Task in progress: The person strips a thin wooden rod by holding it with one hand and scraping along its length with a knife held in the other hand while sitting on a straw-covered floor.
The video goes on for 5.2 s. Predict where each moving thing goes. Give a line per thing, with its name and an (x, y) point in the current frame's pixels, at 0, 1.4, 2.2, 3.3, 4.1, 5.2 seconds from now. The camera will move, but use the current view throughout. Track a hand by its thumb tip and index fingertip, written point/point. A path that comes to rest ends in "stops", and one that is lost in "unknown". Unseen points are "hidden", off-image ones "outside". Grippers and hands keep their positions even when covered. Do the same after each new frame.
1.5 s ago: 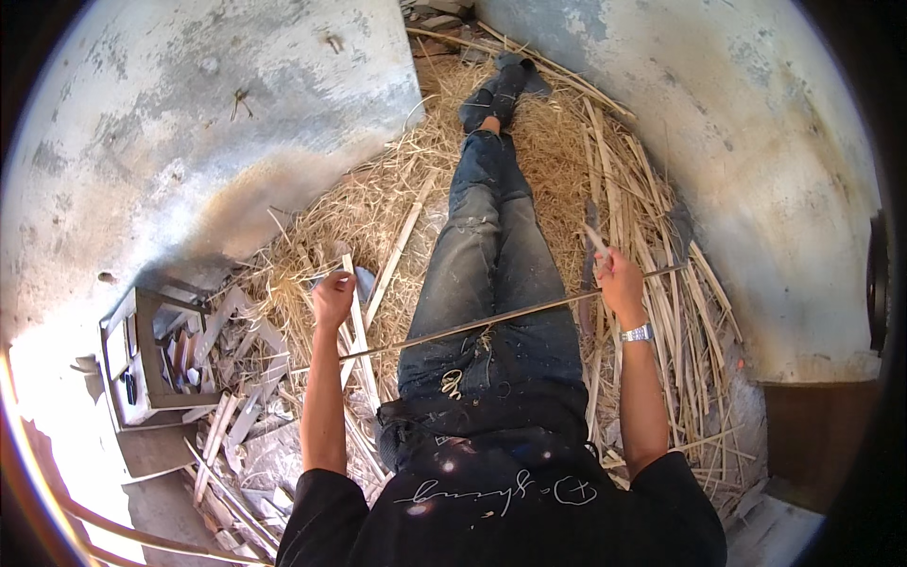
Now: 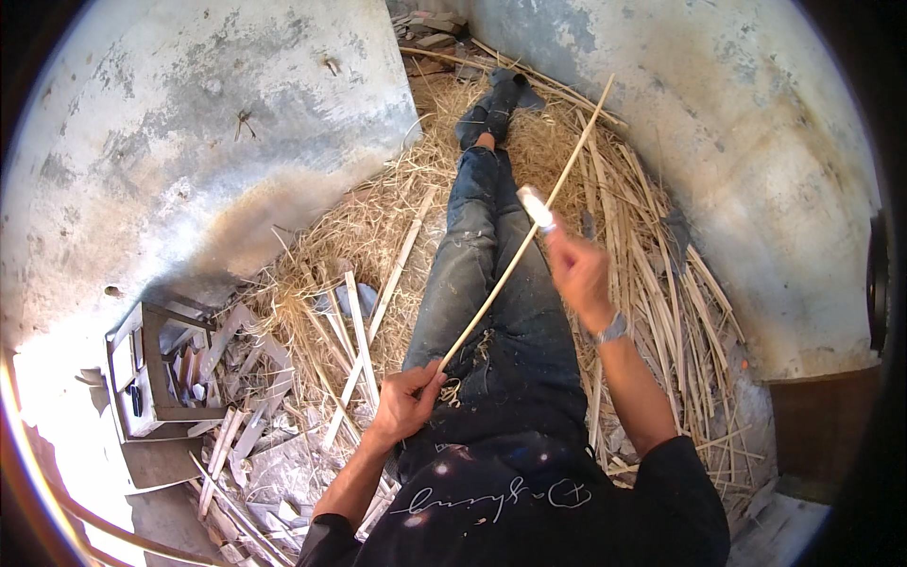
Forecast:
thin wooden rod: (531, 234) (512, 145) (505, 138) (556, 186) (598, 221) (651, 189)
small knife with pink handle: (547, 223) hidden (506, 159) (525, 245) (609, 242) (676, 187)
left hand: (441, 377)/(442, 364) (433, 342)/(419, 323) (437, 344)/(433, 325) (462, 337)/(452, 319) (452, 360)/(452, 353) (441, 340)/(439, 324)
right hand: (549, 245)/(546, 229) (505, 240)/(493, 209) (503, 217)/(494, 176) (490, 258)/(507, 248) (574, 229)/(590, 212) (656, 179)/(663, 153)

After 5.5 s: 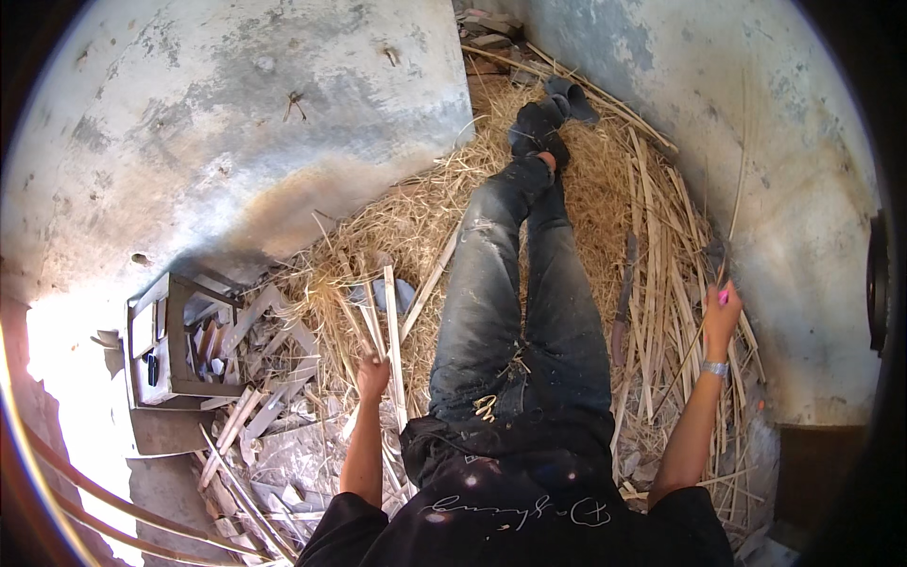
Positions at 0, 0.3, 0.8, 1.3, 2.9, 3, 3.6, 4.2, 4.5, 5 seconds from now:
thin wooden rod: (726, 262) (684, 306) stops
small knife with pink handle: (723, 291) (681, 358) hidden hidden hidden hidden hidden hidden hidden hidden
flat greenish bamboo slat: (394, 347) (414, 333) (409, 325) (433, 273) (403, 314) stops
long pale bamboo slat: (421, 301) (421, 301) (421, 301) (421, 301) (451, 293) (445, 293) (419, 319) (415, 313) (411, 314) (406, 317)
left hand: (387, 357)/(376, 354) (421, 384)/(404, 373) (412, 378)/(408, 375) (417, 331)/(408, 326) (421, 346)/(421, 339) (419, 346)/(422, 341) (397, 336)/(411, 342) (399, 360)/(389, 348) (410, 355)/(401, 342) (385, 350)/(381, 354)
right hand: (714, 285)/(715, 283) (675, 354)/(688, 354) (597, 388)/(604, 386) (596, 390)/(602, 390) (583, 392)/(587, 393) (583, 391)/(587, 393) (577, 383)/(582, 385) (580, 384)/(585, 385) (609, 384)/(615, 385) (615, 351)/(624, 340)

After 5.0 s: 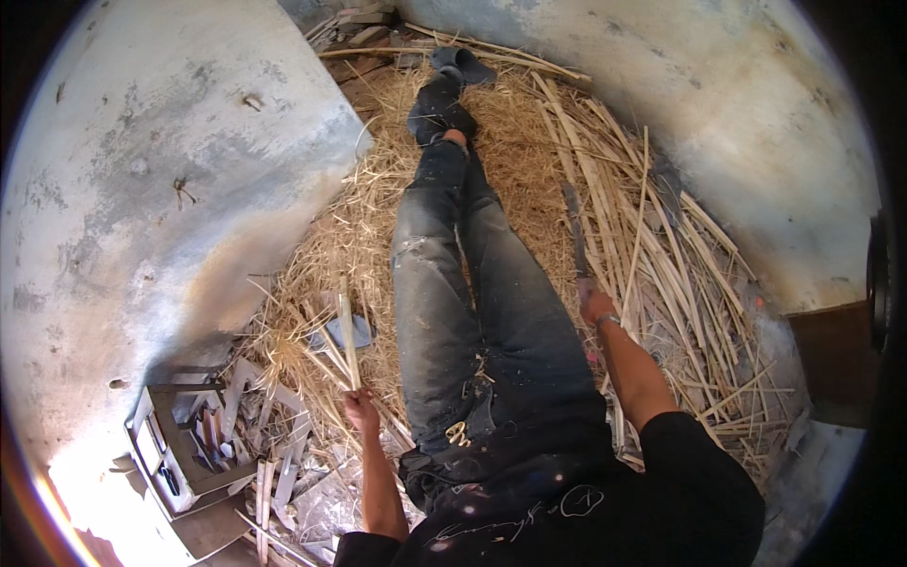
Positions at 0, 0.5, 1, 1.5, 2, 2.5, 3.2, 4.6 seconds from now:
long machete with wooden handle: (578, 248) (585, 258) (581, 297) (594, 261) (614, 188) (634, 28) outside hidden
long pale bamboo slat: (353, 369) (124, 356) (68, 119) (336, 111) (349, 109) (341, 52) (366, 41) (363, 37)
left hand: (362, 389)/(360, 394) (134, 347)/(131, 329) unknown
right hand: (591, 303)/(597, 289) (578, 313)/(598, 290) (603, 336)/(608, 333) (574, 328)/(586, 328) (605, 323)/(615, 321) (656, 174)/(663, 117) unknown

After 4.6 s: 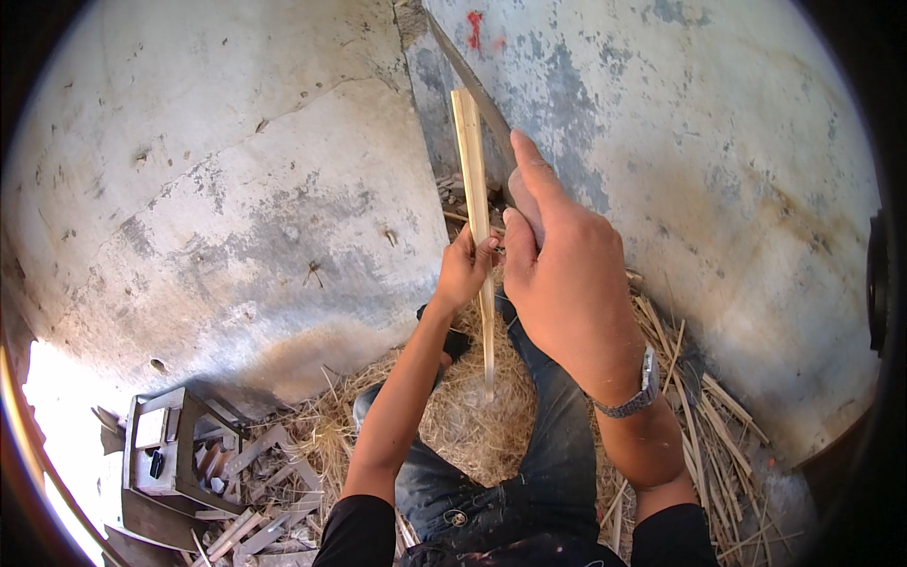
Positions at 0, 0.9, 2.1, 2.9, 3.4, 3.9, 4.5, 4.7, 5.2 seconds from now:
long machete with wooden handle: (492, 116) (478, 104) (542, 88) (750, 177) (522, 111) (533, 150) (544, 151) (552, 152) (578, 140)
long pale bamboo slat: (480, 234) (482, 219) (499, 217) (504, 221) (494, 244) (485, 241) (497, 242) (493, 241) (504, 232)
left hand: (493, 236)/(491, 233) (493, 242)/(494, 226) (495, 316)/(488, 316) (503, 298)/(495, 300) (496, 363)/(480, 337) (497, 336)/(482, 315) (497, 333)/(494, 334) (496, 334)/(491, 339) (504, 331)/(498, 327)
right hand: (520, 221)/(523, 143) (497, 248)/(512, 159) (565, 182)/(552, 103) (622, 51)/(635, 32) (586, 181)/(574, 131) (615, 191)/(629, 168) (603, 215)/(634, 228) (608, 207)/(647, 232) (621, 186)/(651, 212)

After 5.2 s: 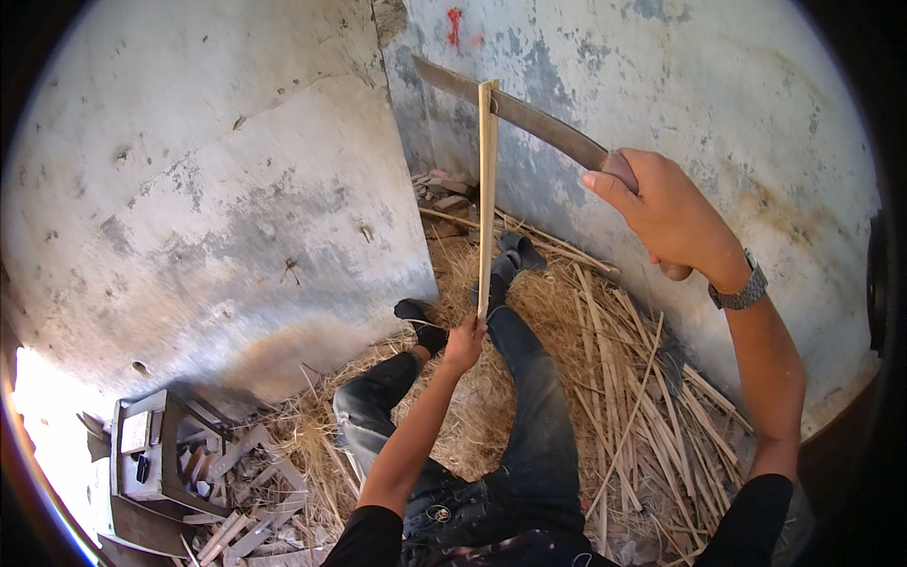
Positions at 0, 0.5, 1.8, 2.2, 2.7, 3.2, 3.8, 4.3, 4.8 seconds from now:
long machete with wooden handle: (553, 132) hidden (595, 88) (545, 275) (505, 297) (468, 304) (497, 319) (527, 291) (480, 328)
long pale bamboo slat: (486, 227) (491, 215) (495, 227) (531, 267) (479, 254) (458, 269) (475, 250) (513, 238) (454, 240)
left hand: (486, 325)/(481, 321) (485, 329)/(471, 313) (496, 305)/(489, 304) (453, 381)/(426, 359) (487, 362)/(486, 365) (476, 369)/(476, 370) (402, 348)/(387, 339) (409, 350)/(399, 345) (433, 237)/(407, 224)
right hand: (596, 176)/(627, 202) (582, 182)/(608, 190) (593, 137)/(627, 177) (562, 311)/(578, 330) (537, 339)/(560, 354) (504, 357)/(527, 372) (527, 350)/(549, 355) (543, 332)/(557, 343) (493, 367)/(511, 374)

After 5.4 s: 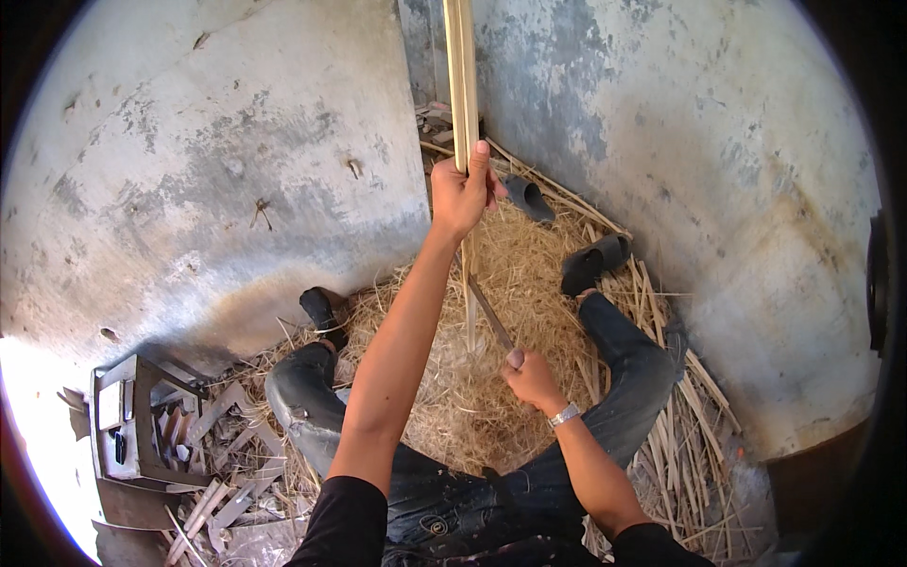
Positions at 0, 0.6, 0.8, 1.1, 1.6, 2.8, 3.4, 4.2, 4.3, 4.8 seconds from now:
long machete with wooden handle: (490, 316) (466, 322) (484, 352) (480, 351) (461, 353) (595, 339) (518, 406) (646, 396) stops
long pale bamboo slat: (468, 177) (429, 206) (463, 214) (450, 207) (376, 214) (285, 166) (536, 205) (376, 336) (367, 353) (398, 382)
left hand: (480, 142)/(490, 182) (437, 147)/(459, 171) (453, 147)/(477, 170) (443, 145)/(470, 168) (362, 163)/(388, 181) (124, 172)/(162, 137) (506, 160)/(522, 172) (271, 375)/(293, 347) (267, 394)/(290, 367) (304, 499)/(335, 497)
right hand: (502, 366)/(516, 371) (483, 368)/(493, 370) (492, 384)/(500, 389) (491, 383)/(500, 389) (481, 393)/(488, 396) (574, 402)/(581, 411) (523, 465)/(531, 468) (601, 431)/(613, 424) (568, 448)/(579, 442) (548, 474)/(561, 474)

